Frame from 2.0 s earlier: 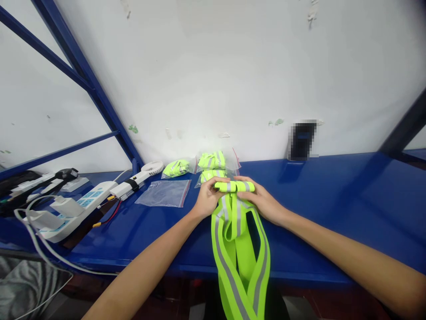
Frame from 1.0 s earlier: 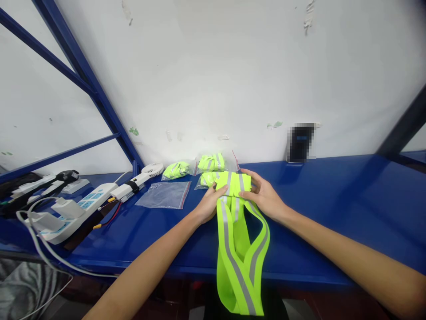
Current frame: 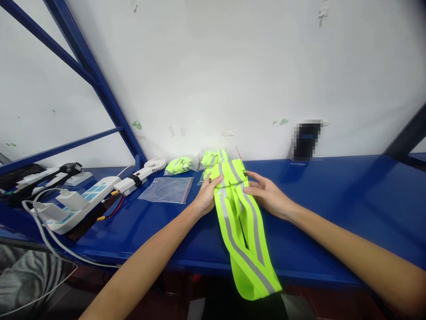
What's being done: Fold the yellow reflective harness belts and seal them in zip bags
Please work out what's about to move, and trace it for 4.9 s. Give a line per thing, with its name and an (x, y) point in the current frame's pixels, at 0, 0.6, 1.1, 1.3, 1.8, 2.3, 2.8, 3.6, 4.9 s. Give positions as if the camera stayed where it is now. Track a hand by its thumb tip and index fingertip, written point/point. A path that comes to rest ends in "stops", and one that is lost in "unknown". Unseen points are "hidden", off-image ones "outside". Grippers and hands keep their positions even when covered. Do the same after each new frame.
yellow reflective harness belt: (241, 222) (235, 225) (236, 226) (236, 227) (235, 205) (237, 202) (233, 204) (240, 213) (239, 194)
left hand: (225, 176)/(225, 172) (233, 184)/(228, 173) (236, 190)/(232, 177) (236, 191)/(231, 176) (230, 182)/(226, 186) (233, 182)/(233, 185) (235, 188)/(229, 183) (232, 180)/(238, 182) (232, 185)/(228, 171)
right hand: (244, 190)/(239, 173) (241, 194)/(239, 176) (243, 194)/(240, 184) (243, 193)/(239, 182) (248, 180)/(246, 175) (247, 184)/(248, 167) (246, 184)/(243, 175) (245, 191)/(239, 179) (247, 181)/(245, 166)

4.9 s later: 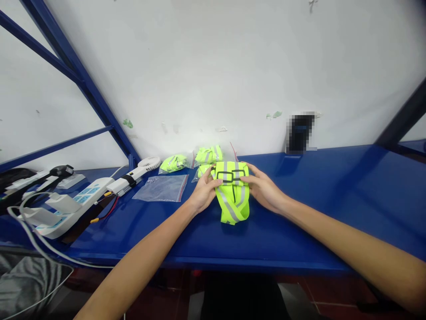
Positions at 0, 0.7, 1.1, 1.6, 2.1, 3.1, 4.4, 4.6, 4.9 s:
yellow reflective harness belt: (232, 189) (233, 189) (233, 185) (229, 185) (231, 185) (241, 170) (246, 169) (242, 172) (238, 176)
left hand: (225, 181)/(221, 166) (227, 187)/(225, 166) (230, 186)/(222, 167) (221, 187)/(218, 178) (227, 190)/(223, 173) (237, 190)/(236, 180) (206, 179)/(205, 176) (179, 200)/(188, 173) (183, 201)/(189, 176)
right hand: (240, 176)/(238, 161) (237, 179)/(240, 163) (237, 186)/(237, 170) (240, 178)/(234, 170) (240, 188)/(232, 176) (246, 168)/(246, 160) (248, 173)/(253, 159) (244, 176)/(247, 162) (240, 179)/(243, 165)

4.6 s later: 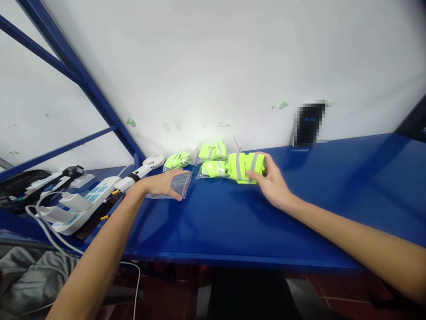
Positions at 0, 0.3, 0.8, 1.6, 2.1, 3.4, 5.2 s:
yellow reflective harness belt: (246, 167) (242, 172) (241, 172) (245, 171) (243, 173) (235, 178) (207, 190)
clear zip bag with red seal: (170, 185) (172, 184) (172, 183) (202, 176) (205, 181) (210, 182) (214, 191)
left hand: (183, 197)/(191, 170) (187, 198)/(192, 173) (189, 194)/(191, 169) (240, 196)/(236, 157) (244, 193)/(241, 159) (243, 194)/(243, 165) (256, 206)/(263, 182)
right hand: (248, 172)/(252, 157) (245, 174)/(247, 160) (244, 175)/(245, 162) (248, 169)/(249, 160) (246, 174)/(248, 162) (239, 181)/(240, 166) unknown

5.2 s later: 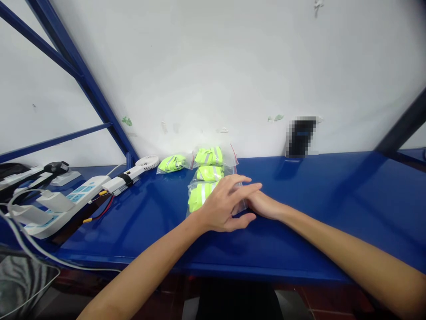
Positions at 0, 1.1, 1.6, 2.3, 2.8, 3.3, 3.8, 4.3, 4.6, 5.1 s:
yellow reflective harness belt: (203, 196) (225, 230) (226, 227) (228, 230) (228, 230) (228, 230) (228, 231) (228, 231) (227, 228) (225, 224)
clear zip bag with red seal: (213, 198) (226, 227) (227, 224) (230, 227) (229, 229) (229, 228) (230, 230) (229, 229) (227, 226) (225, 221)
left hand: (251, 216)/(260, 191) (228, 200)/(227, 196) (228, 189)/(226, 195) (231, 186)/(230, 192) (233, 187)/(230, 194) (233, 189)/(234, 192) (234, 191)/(233, 195) (234, 193)/(232, 197) (222, 187)/(219, 192) (217, 185)/(213, 191)

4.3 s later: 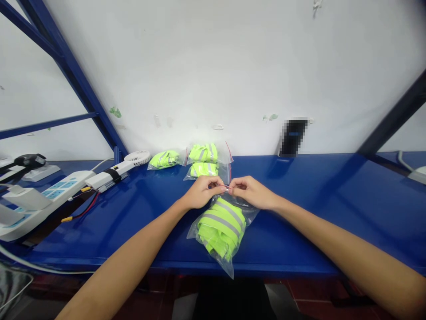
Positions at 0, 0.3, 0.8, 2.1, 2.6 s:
clear zip bag with red seal: (223, 226) (221, 222) stops
left hand: (228, 189)/(226, 193) (217, 183)/(213, 188) (211, 181)/(207, 187) (219, 183)/(221, 184) (222, 172)/(226, 178)
right hand: (230, 192)/(231, 197) (234, 189)/(235, 194) (236, 187)/(250, 191) (236, 188)/(233, 186) (241, 189)/(242, 196)

